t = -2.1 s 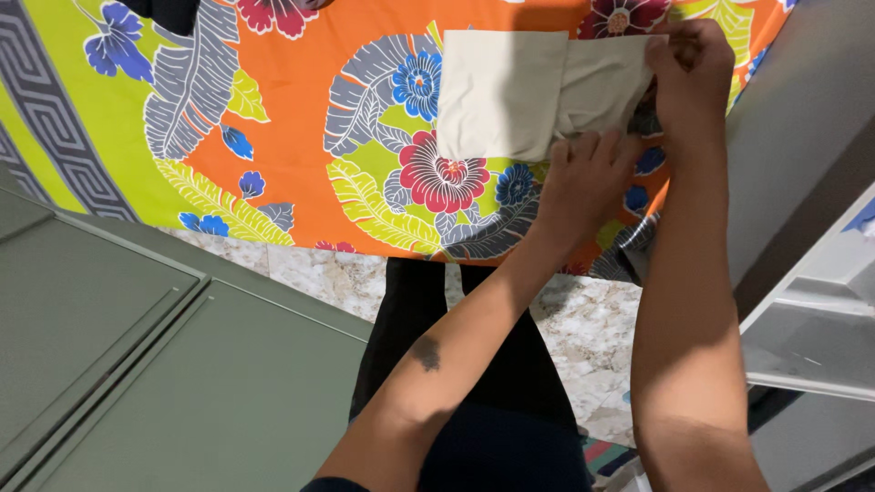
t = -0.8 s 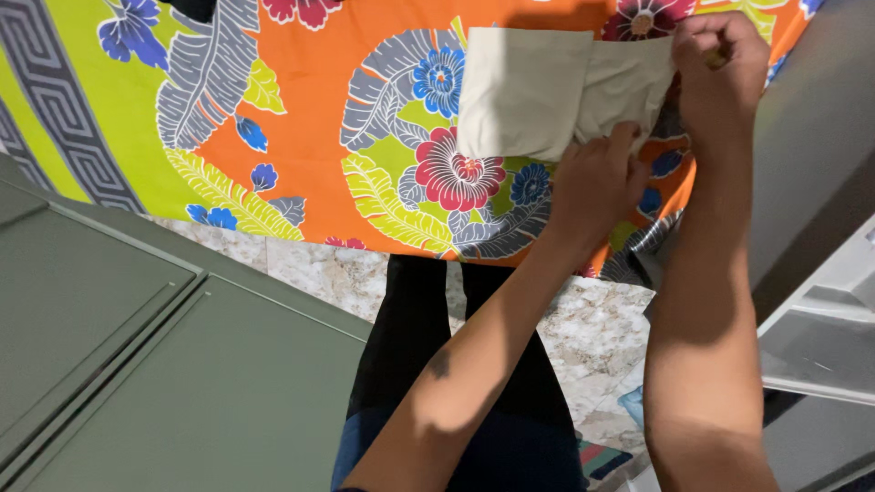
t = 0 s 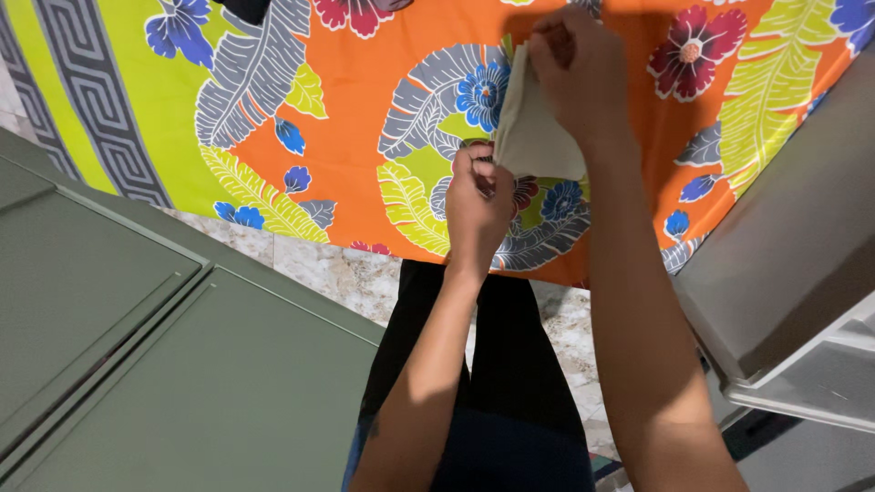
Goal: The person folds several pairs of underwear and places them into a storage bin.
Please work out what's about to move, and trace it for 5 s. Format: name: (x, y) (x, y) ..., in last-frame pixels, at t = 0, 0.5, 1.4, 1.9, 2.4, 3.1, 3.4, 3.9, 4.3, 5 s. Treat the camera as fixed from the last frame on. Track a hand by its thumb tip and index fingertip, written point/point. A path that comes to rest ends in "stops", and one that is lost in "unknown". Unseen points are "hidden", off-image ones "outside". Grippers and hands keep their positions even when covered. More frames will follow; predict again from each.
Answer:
cream underwear: (539, 123) (561, 121) (734, 253) outside outside (874, 169) outside outside stops
left hand: (502, 168)/(492, 154) (537, 115)/(503, 104) (702, 263)/(704, 263) outside outside outside outside outside (649, 128)/(648, 105) (356, 77)/(352, 83)
right hand: (538, 38)/(542, 31) (600, 103)/(624, 91) (796, 277)/(826, 269) outside outside outside outside outside outside outside

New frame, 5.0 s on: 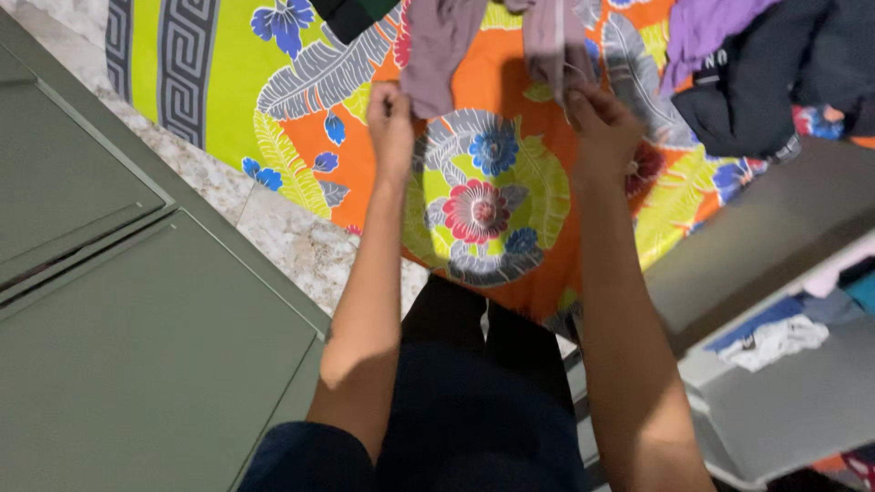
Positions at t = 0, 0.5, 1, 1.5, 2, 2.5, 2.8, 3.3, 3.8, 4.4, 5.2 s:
dusty pink underwear with light trim: (558, 48) (694, 303) (848, 458) outside (830, 358) (658, 257) (563, 244) (578, 151) outside stops
mauve seamless underwear: (437, 48) (437, 48) (437, 48) (437, 48) (437, 48) (437, 48) (437, 48) (437, 48) (437, 48) (527, 181) (661, 287)
left hand: (405, 102)/(401, 105) (679, 371)/(721, 347) outside outside (574, 312)/(617, 296) (408, 200)/(433, 178) (378, 277)/(397, 233) (437, 37)/outside outside (516, 258)/(536, 206) (506, 363)/(495, 318)
right hand: (575, 102)/(577, 89) (761, 416)/(759, 423) outside outside outside outside (828, 427)/(810, 412) outside/(872, 228) (772, 166)/(753, 164) (532, 240)/(540, 223) outside

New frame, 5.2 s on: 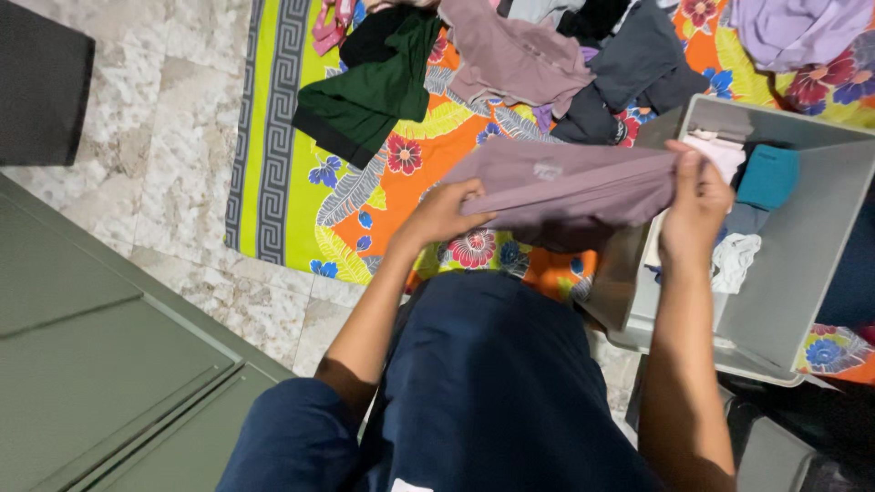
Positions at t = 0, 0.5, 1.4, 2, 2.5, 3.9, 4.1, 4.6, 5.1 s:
mauve seamless underwear: (563, 189) (607, 182) (567, 193) (491, 189) (475, 186) (494, 162) (498, 176) (487, 208) (486, 254)
left hand: (494, 219)/(482, 201) (468, 191)/(456, 163) (436, 149)/(422, 137) (381, 136)/(383, 133) (386, 154)/(382, 144) (374, 123)/(385, 111) (380, 148)/(383, 136) (374, 174)/(368, 163) (375, 236)/(371, 225)
right hand: (685, 153)/(665, 149) (743, 141)/(720, 146) (644, 199)/(684, 220) (606, 204)/(610, 212) (583, 215)/(595, 220) (629, 196)/(634, 188) (627, 192)/(633, 188) (615, 220)/(620, 213) (613, 278)/(610, 268)

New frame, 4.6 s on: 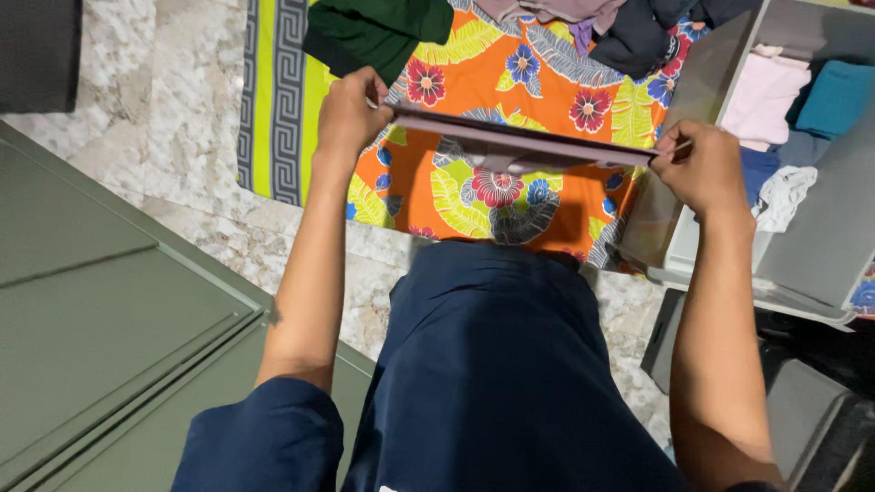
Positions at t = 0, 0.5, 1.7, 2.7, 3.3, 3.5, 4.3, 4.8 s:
mauve seamless underwear: (520, 144) (513, 208) (520, 147) (526, 126) (525, 116) (526, 117) (530, 111) (540, 107)
left hand: (386, 111)/(378, 98) (388, 184)/(383, 172) (466, 102)/(461, 92) (466, 65)/(464, 56) (493, 186)/(502, 173) (489, 184)/(500, 174) (512, 147)/(509, 144) (528, 85)/(521, 70)
right hand: (661, 160)/(667, 152) (651, 227)/(648, 216) (600, 140)/(603, 134) (616, 115)/(622, 111) (521, 192)/(522, 174) (520, 187)/(520, 172) (538, 162)/(538, 158) (568, 96)/(575, 95)

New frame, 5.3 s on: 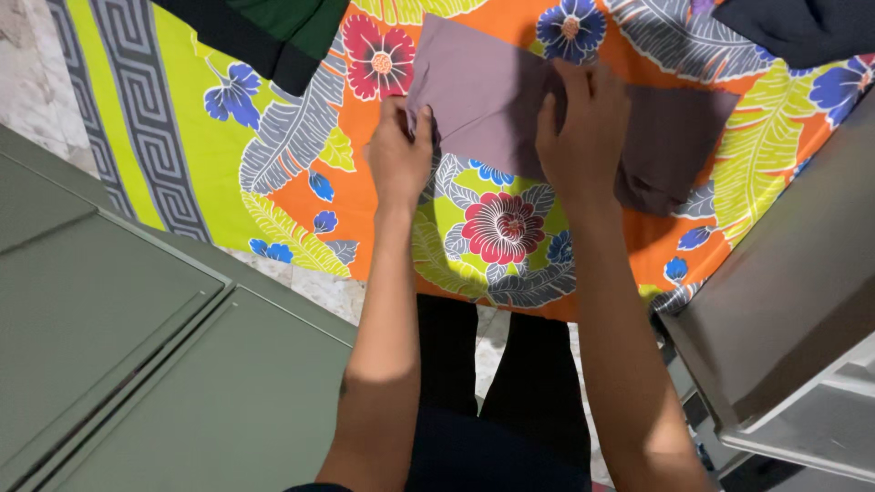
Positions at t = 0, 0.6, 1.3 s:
mauve seamless underwear: (540, 116) (589, 128) (605, 125)
left hand: (429, 105)/(412, 102) (498, 167)/(508, 134) (559, 159)/(568, 119)
right hand: (546, 96)/(557, 63) (516, 39)/(522, 35) (603, 95)/(622, 71)

